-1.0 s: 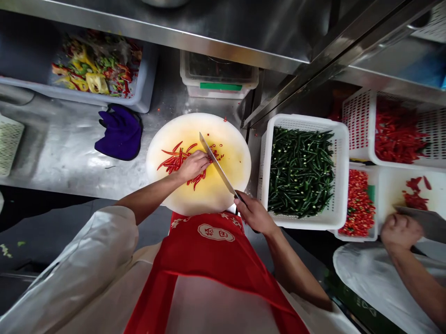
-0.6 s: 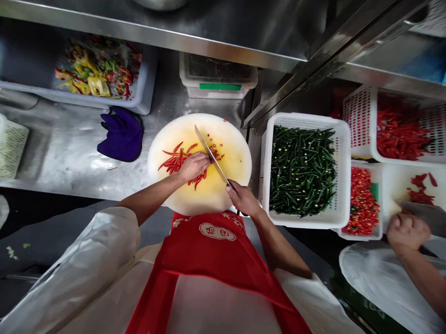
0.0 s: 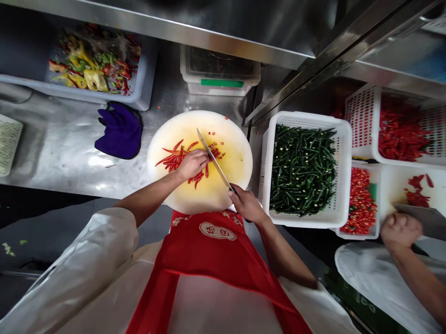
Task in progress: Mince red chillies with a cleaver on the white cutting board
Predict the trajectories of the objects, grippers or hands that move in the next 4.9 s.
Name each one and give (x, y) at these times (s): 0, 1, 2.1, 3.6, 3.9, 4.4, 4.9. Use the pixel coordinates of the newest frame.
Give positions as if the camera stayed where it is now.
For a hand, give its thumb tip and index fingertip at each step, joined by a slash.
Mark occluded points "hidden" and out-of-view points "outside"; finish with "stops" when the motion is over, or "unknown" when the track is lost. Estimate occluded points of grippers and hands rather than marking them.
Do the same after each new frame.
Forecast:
steel cleaver with black handle: (217, 164) hidden (227, 184) (217, 177) (220, 180) (216, 177) (216, 178)
left hand: (209, 162)/(210, 163) (205, 164)/(206, 162) (209, 174)/(210, 173) stops

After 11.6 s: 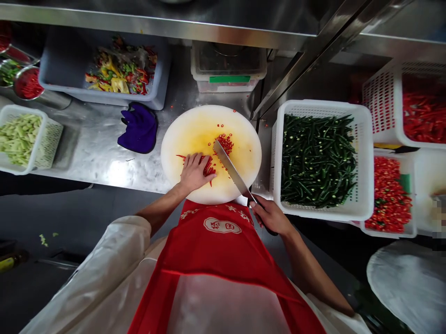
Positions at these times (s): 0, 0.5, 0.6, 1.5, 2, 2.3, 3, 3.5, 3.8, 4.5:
steel cleaver with black handle: (234, 174) (234, 177) (233, 177) (224, 180) (223, 179) (227, 175) (230, 174) (226, 176) (228, 178) (219, 167)
left hand: (214, 173)/(210, 158) (212, 172)/(210, 157) (211, 171)/(210, 159) (200, 172)/(197, 157) (199, 170)/(196, 158) (202, 150)/(198, 152) unknown
right hand: (250, 202)/(243, 195) (249, 208)/(242, 199) (247, 208)/(240, 200) (233, 209)/(230, 200) (236, 207)/(233, 200) (242, 205)/(237, 197) (241, 205)/(236, 197) (240, 206)/(234, 197) (240, 207)/(235, 198) (230, 194)/(228, 188)

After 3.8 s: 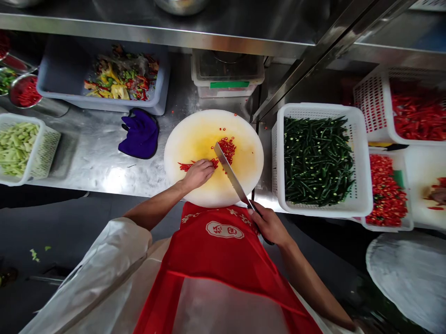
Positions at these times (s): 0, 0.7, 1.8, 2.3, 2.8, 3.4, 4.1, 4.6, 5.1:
steel cleaver with black handle: (234, 180) (225, 170) (221, 170) (221, 161) (218, 168) (223, 176) (220, 166) (222, 175) (218, 167)
left hand: (214, 173)/(216, 173) (213, 170)/(214, 171) (211, 168)/(213, 168) (211, 168)/(214, 168) (211, 167)/(213, 168) stops
right hand: (249, 209)/(241, 200) (238, 196)/(234, 190) (234, 197)/(229, 190) (230, 187)/(226, 184) (231, 196)/(228, 191) (239, 204)/(234, 205) (231, 191)/(227, 189) (237, 204)/(232, 200) (231, 193)/(228, 189)

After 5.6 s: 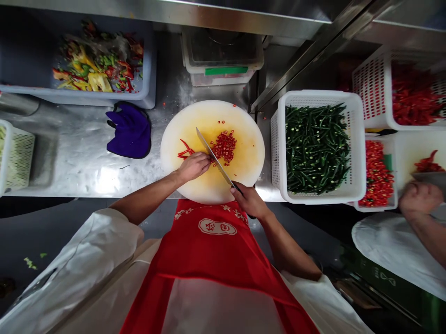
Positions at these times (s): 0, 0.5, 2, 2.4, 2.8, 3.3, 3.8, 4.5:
steel cleaver with black handle: (217, 162) (217, 166) (217, 164) (222, 175) (214, 166) (219, 171) (221, 176) (214, 165)
right hand: (231, 189)/(226, 184) (234, 193)/(229, 190) (230, 193)/(227, 187) (240, 208)/(233, 200) (230, 195)/(227, 189) (234, 199)/(231, 194) (241, 207)/(236, 201) (227, 194)/(225, 187)

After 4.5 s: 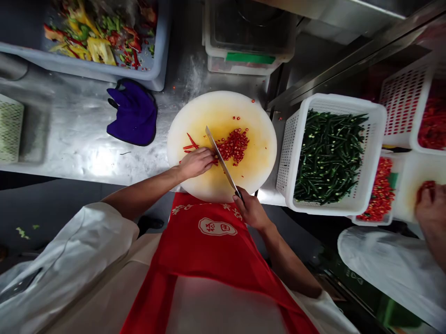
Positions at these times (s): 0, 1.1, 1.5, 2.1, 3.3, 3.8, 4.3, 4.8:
steel cleaver with black handle: (223, 164) (227, 172) (221, 161) (227, 158) (232, 169) (234, 167) (225, 167) (220, 159)
left hand: (213, 164)/(214, 163) (213, 162)/(214, 161) (212, 157)/(212, 158) (207, 151)/(206, 144) (214, 163)/(214, 156) (215, 166)/(213, 162) (214, 163)/(213, 162) (212, 160)/(212, 161)
right hand: (235, 196)/(232, 188) (244, 208)/(238, 200) (232, 191)/(230, 184) (237, 191)/(234, 190) (241, 201)/(240, 196) (243, 202)/(241, 199) (243, 200)/(238, 191) (234, 189)/(232, 183)

